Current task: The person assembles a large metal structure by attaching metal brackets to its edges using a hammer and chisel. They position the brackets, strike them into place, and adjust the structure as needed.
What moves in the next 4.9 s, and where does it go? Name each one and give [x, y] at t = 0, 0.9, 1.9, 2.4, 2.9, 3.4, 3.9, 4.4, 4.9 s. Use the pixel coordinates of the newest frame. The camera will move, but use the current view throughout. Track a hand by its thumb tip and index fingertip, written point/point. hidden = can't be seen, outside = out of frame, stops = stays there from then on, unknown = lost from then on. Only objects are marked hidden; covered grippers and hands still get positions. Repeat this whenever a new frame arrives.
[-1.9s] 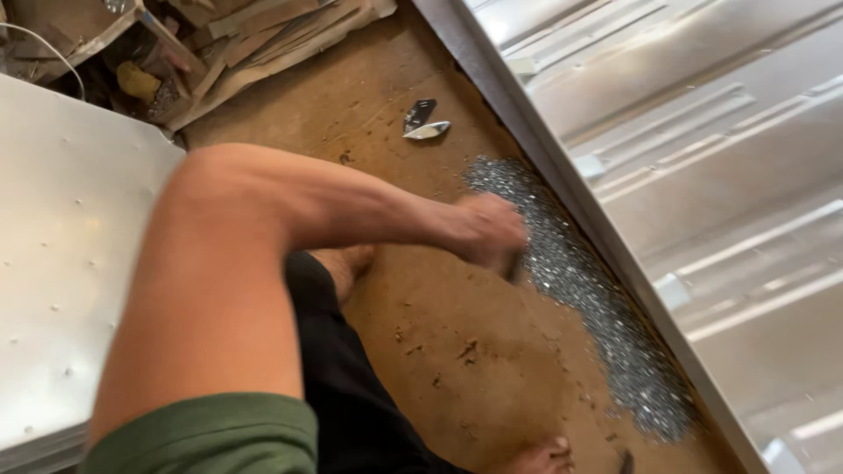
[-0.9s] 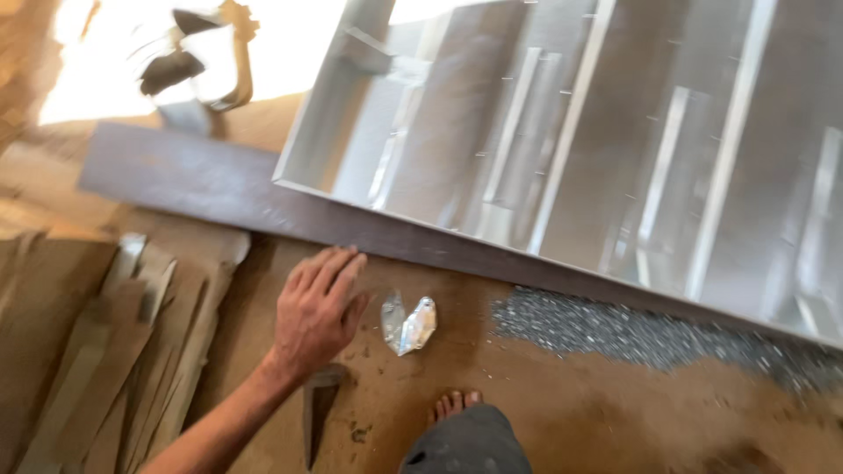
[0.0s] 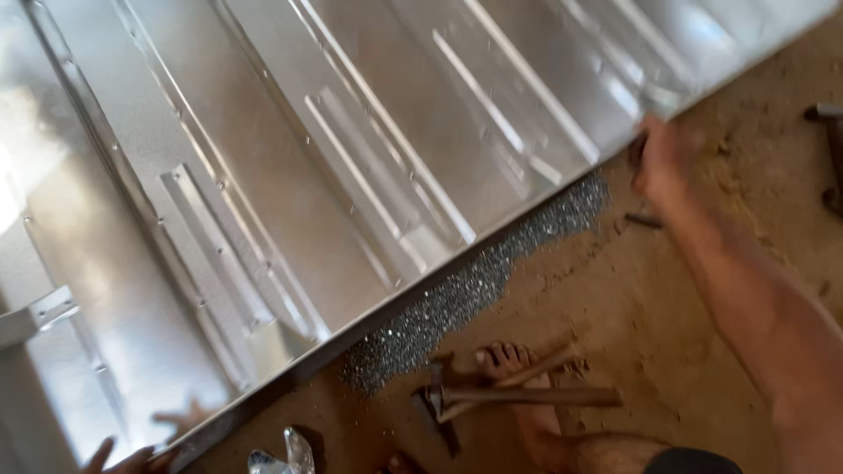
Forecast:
large ribbed sheet-metal box: [316, 171] [307, 231] [289, 239] [330, 225] [344, 214] [312, 225] [297, 236] [290, 259] [306, 281]
shiny metal corner bracket: [283, 456] [299, 451] outside [143, 460] [133, 464] [191, 422] [231, 425] [191, 447] outside
pointed hammer with dark wooden handle: [501, 398] [480, 393] [307, 435] [307, 435] [307, 435] [307, 435] [307, 435] [323, 427] [353, 431]
left hand: [172, 421]/[162, 416] [264, 473]/[274, 449] outside outside outside [215, 466]/[201, 455] [271, 451]/[235, 433] [243, 461]/[218, 437] [172, 471]/[199, 442]
right hand: [638, 117]/[644, 131] [495, 402]/[461, 376] [299, 357]/[284, 353] [354, 330]/[326, 331] [368, 325]/[343, 321] [307, 348]/[294, 352] [308, 372]/[288, 379] [328, 423]/[317, 402] [385, 427]/[357, 423]

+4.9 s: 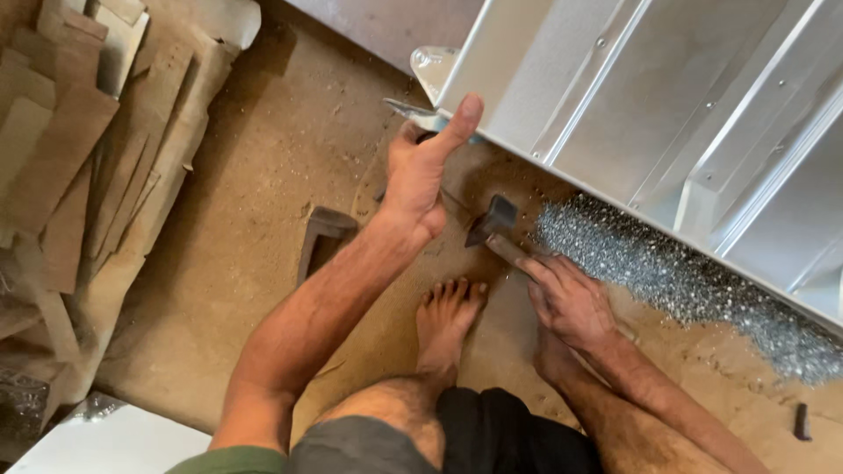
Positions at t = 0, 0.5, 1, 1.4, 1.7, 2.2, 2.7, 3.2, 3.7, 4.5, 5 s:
large ribbed sheet-metal box: [672, 125] [658, 114] [767, 55] outside outside outside outside outside [732, 1] [727, 4] outside
pointed hammer with dark wooden handle: [516, 254] [525, 197] [567, 210] stops
hammer with light wooden handle: [458, 204] [458, 204] [527, 270] [639, 102] [629, 119] [582, 89] [627, 144] [635, 81] [565, 104] [638, 44] [830, 113]
left hand: [470, 112]/[459, 106] [471, 115]/[453, 113] [487, 96]/[462, 97] [524, 117]/[477, 99] [517, 127]/[471, 109] [515, 128]/[473, 108] [514, 130]/[467, 106] [514, 129]/[469, 107] [516, 127]/[473, 107] stops
right hand: [528, 280]/[522, 253] [527, 226]/[526, 189] [598, 292]/[591, 265] [703, 178]/[714, 163] [667, 166]/[680, 157] [658, 166]/[667, 160] [658, 168]/[660, 162] [650, 153]/[668, 151] [643, 173]/[658, 170] [672, 132]/[699, 120] [702, 144]/[706, 133]

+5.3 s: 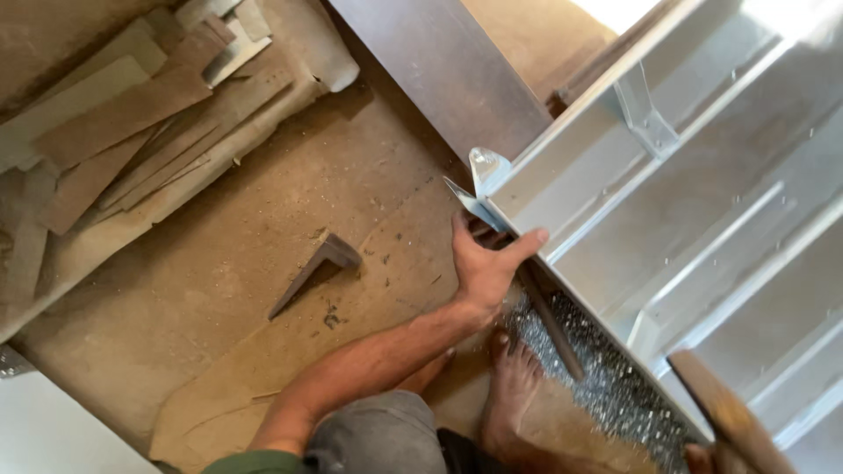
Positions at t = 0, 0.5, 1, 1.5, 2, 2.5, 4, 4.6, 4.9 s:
large ribbed sheet-metal box: [698, 217] [666, 256] [644, 276] [620, 277] [611, 271] [609, 266] [621, 269] [623, 265] [630, 268]
shiny metal corner bracket: [479, 186] [483, 177] [482, 168] [486, 168] [491, 167] [483, 174] [479, 181] stops
L-shaped iron stake with tapered tail: [320, 262] [320, 262] [320, 262] [320, 262] [320, 262] [320, 262] [364, 289] [449, 245] [459, 250]
pointed hammer with dark wooden handle: [548, 313] [548, 313] [528, 311] [507, 291] [495, 288] [511, 280] [525, 292] stops
left hand: [537, 236]/[496, 204] [474, 268]/[497, 251] [488, 215]/[493, 215] [491, 220]/[495, 215] [486, 221]/[494, 217] [481, 216]/[496, 218] [364, 298]/[355, 296] [430, 183]/[471, 220] [478, 183]/[475, 220]
right hand: [682, 375]/[687, 362] [549, 376]/[562, 353] [509, 318]/[508, 284] [490, 316]/[486, 277] [491, 309]/[491, 277] [504, 315]/[503, 284] [537, 245]/[502, 241] [530, 238]/[522, 273] [526, 235]/[518, 268]

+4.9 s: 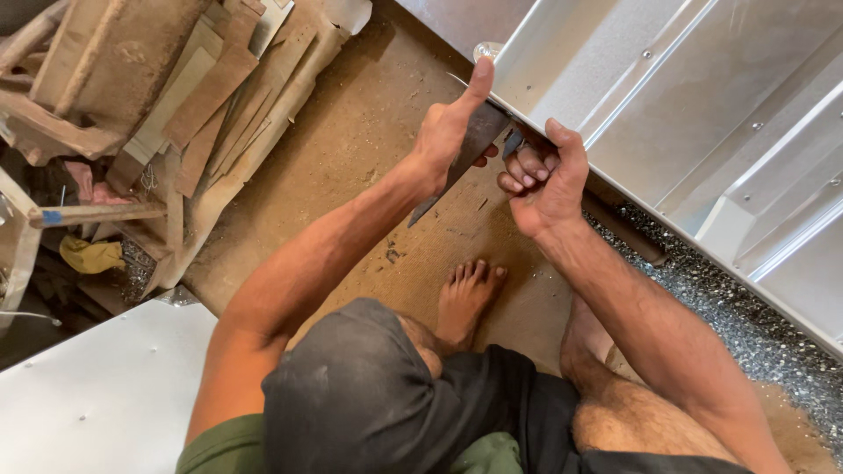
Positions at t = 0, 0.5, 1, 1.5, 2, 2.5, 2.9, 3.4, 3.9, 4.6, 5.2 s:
large ribbed sheet-metal box: [692, 132] [700, 139] [697, 132] [716, 129] [680, 113] [658, 110] [654, 110] [652, 109] [651, 113] [645, 113] [650, 106]
L-shaped iron stake with tapered tail: [470, 147] [471, 149] [480, 143] [482, 144] [464, 167] [450, 167] [450, 164] [454, 167] [454, 157] [467, 171] [472, 172]
pointed hammer with dark wooden handle: [593, 207] [593, 207] [574, 189] [620, 294] [591, 209] [563, 236] [653, 178] [564, 219] [735, 122] [581, 219] [672, 182]
left hand: [476, 68]/[503, 123] [501, 84]/[497, 125] [502, 96]/[502, 132] [503, 99]/[495, 132] [485, 135]/[482, 156] [484, 145]/[485, 157] [483, 142]/[485, 152] [482, 138]/[485, 154] [483, 134]/[489, 148] [486, 135]/[488, 153] [473, 123]/[488, 152]
right hand: [554, 124]/[557, 167] [549, 129]/[552, 169] [535, 216]/[564, 165] [718, 360]/[684, 292] [689, 267]/[662, 226] [670, 278]/[646, 236] [714, 252]/[697, 214] [690, 256]/[670, 216] [733, 249]/[717, 205] [700, 258]/[689, 205] [752, 255]/[763, 223]

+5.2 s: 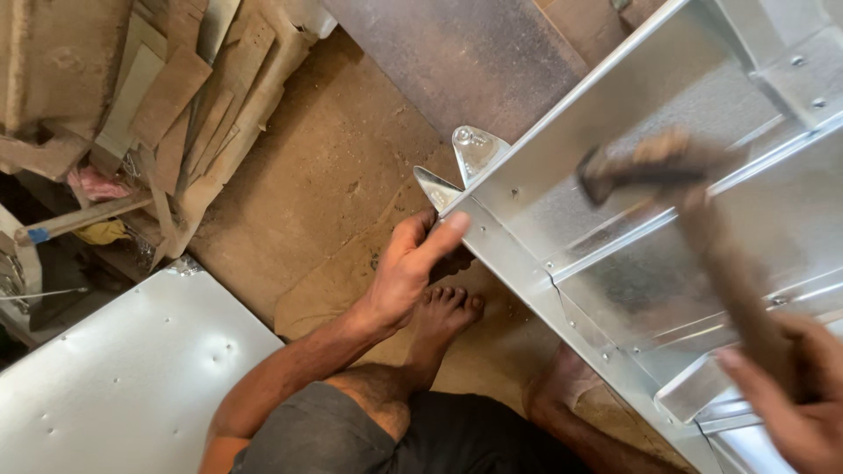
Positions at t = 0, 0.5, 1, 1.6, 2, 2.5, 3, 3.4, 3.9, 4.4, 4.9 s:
large ribbed sheet-metal box: [678, 224] [700, 229] [700, 229] [731, 294] [705, 337] [705, 344] outside outside [626, 437] [699, 421] [730, 326]
shiny metal corner bracket: [461, 167] [461, 167] [461, 167] [461, 167] [461, 167] [461, 167] [461, 167] [461, 167] [467, 165] [494, 158] [528, 178]
L-shaped iron stake with tapered tail: [448, 257] [450, 253] [420, 214] [396, 193] stops
pointed hammer with dark wooden handle: [705, 237] [726, 218] [751, 196] outside [570, 222] [530, 240] [555, 241] [590, 281] [822, 437] [365, 247] [374, 125]
left hand: [450, 217]/[472, 232] [410, 199]/[476, 225] [408, 204]/[417, 216] [488, 205]/[498, 196] [573, 230]/[594, 191] [584, 231]/[590, 172] [415, 298]/[411, 317] [503, 177]/[565, 169] [490, 210]/[511, 165] [594, 265]/[512, 203] [610, 273]/[515, 210]
right hand: [752, 362]/[783, 329] [743, 352]/[775, 316] [768, 359]/[804, 326] [636, 447]/[668, 421] [524, 213]/[556, 182] [503, 250]/[524, 220] [540, 261]/[568, 224] [571, 279]/[588, 248] outside [356, 260]/[374, 251] [368, 164]/[391, 128]

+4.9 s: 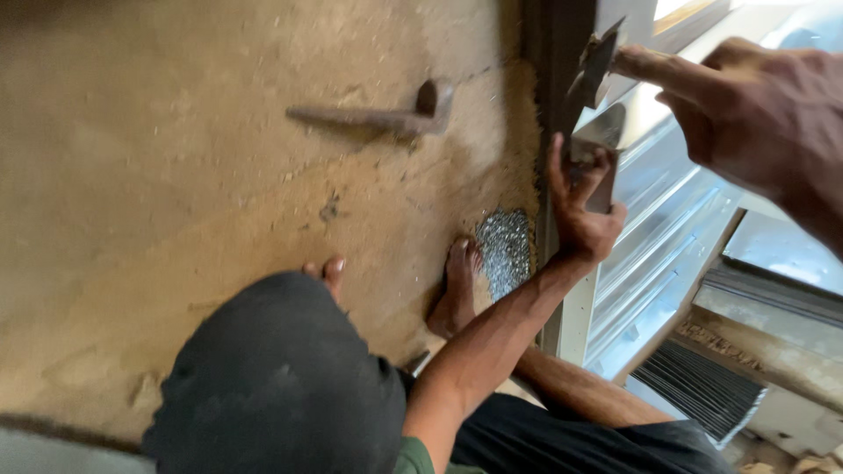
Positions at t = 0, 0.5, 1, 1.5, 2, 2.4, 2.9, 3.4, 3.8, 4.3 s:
large ribbed sheet-metal box: [672, 211] [664, 203] [664, 206] [669, 210] [695, 183] [593, 188] [507, 192] [481, 207] [607, 220] [611, 210]
pointed hammer with dark wooden handle: [639, 66] [659, 60] [639, 74] [655, 94] [733, 279] [537, 264] [499, 169] [484, 207] [458, 265] [499, 127]
left hand: [615, 196]/[611, 154] [616, 195]/[612, 161] [616, 198]/[612, 161] [610, 202]/[612, 168] [612, 194]/[584, 162] unknown
right hand: [665, 98]/[615, 70] [659, 109]/[619, 92] [652, 96]/[618, 75] [679, 121]/[648, 93] [690, 304]/[704, 276] [524, 268]/[528, 252] [490, 190]/[476, 177] [473, 218]/[465, 212] [437, 252]/[434, 245] [449, 246]/[468, 194]

